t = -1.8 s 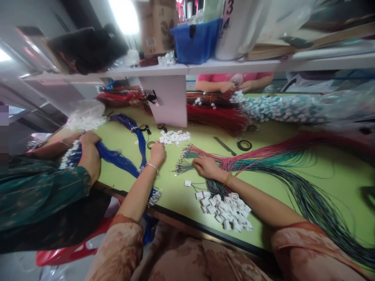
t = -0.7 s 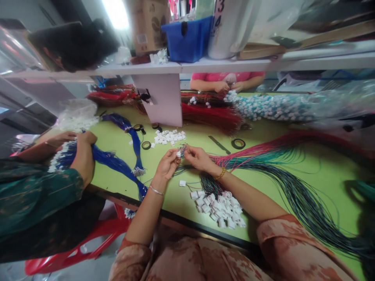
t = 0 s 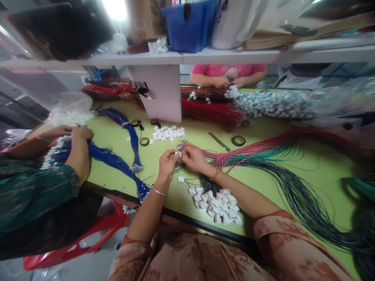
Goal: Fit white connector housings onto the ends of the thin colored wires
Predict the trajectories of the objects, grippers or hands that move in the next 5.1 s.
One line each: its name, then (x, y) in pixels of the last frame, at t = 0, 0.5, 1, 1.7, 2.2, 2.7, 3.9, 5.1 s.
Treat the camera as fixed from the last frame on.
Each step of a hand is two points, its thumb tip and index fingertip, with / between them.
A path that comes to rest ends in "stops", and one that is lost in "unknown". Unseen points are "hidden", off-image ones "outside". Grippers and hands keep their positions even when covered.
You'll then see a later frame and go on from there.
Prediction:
right hand: (182, 155)/(184, 159) (189, 150)/(189, 151) (187, 144)/(187, 145) (186, 147)/(186, 148) (186, 154)/(187, 156) (184, 155)/(185, 158) unknown

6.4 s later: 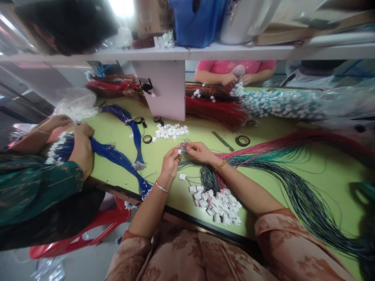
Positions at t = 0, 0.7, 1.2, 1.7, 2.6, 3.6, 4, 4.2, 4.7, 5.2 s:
left hand: (180, 149)/(181, 147) (184, 151)/(184, 149) (222, 194)/(229, 191) unknown

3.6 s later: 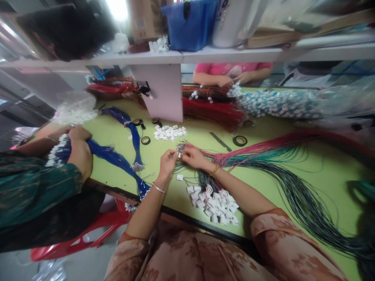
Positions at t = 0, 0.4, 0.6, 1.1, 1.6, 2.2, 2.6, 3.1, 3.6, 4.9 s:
right hand: (182, 156)/(186, 159) (183, 155)/(186, 158) (183, 155)/(185, 157) (183, 154)/(184, 156) (184, 151)/(184, 151) (186, 152)/(185, 154) (184, 153)/(185, 155) (188, 144)/(189, 147) (189, 141)/(190, 143) (185, 158)/(188, 160)

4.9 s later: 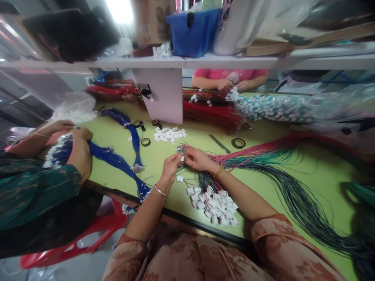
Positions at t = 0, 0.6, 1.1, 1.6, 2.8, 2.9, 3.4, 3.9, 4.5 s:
white connector housing: hidden hidden hidden (174, 145) (178, 158) stops
left hand: (182, 155)/(183, 155) (223, 205)/(228, 195) (174, 143)/(176, 142) (177, 148)/(176, 144) (179, 155)/(178, 157) (178, 155)/(176, 157) (179, 155)/(178, 157) (179, 154)/(178, 155) (177, 153)/(177, 154)
right hand: (185, 159)/(189, 161) (182, 173)/(183, 174) (185, 156)/(187, 158) (184, 150)/(185, 152) (186, 154)/(186, 158) (188, 154)/(189, 156) (188, 154)/(189, 154) (188, 147)/(188, 149) (180, 147)/(182, 149)

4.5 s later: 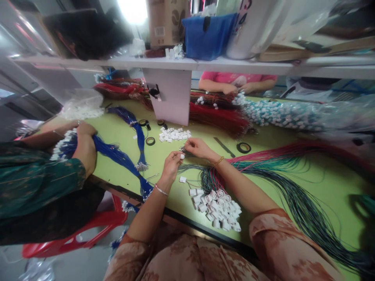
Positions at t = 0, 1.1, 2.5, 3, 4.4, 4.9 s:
left hand: (182, 153)/(182, 154) (187, 155)/(186, 155) (183, 153)/(184, 152) (187, 155)/(186, 155) (162, 143)/(165, 145) (176, 146)/(176, 146)
right hand: (186, 148)/(187, 150) (188, 156)/(191, 160) (192, 156)/(193, 157) (188, 158)/(190, 160) (186, 157)/(186, 159) (187, 153)/(187, 154)

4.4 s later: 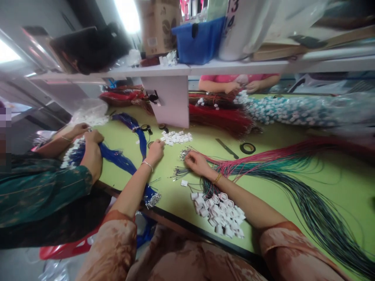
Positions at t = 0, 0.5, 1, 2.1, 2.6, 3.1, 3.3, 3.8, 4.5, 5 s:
white connector housing: hidden (176, 152) (182, 161) (180, 164) (181, 163) (184, 163) stops
left hand: (164, 147)/(166, 148) (176, 150)/(176, 150) (183, 159)/(181, 160) (181, 161)/(180, 162) (181, 160)/(181, 161) (184, 160)/(184, 161) stops
right hand: (187, 160)/(187, 162) (188, 157)/(188, 158) (187, 164)/(189, 165) (192, 156)/(191, 157) (191, 164)/(190, 165) (189, 164)/(189, 165) (190, 165)/(189, 167) (197, 151)/(200, 154) (189, 160)/(191, 160) (194, 163)/(194, 163)

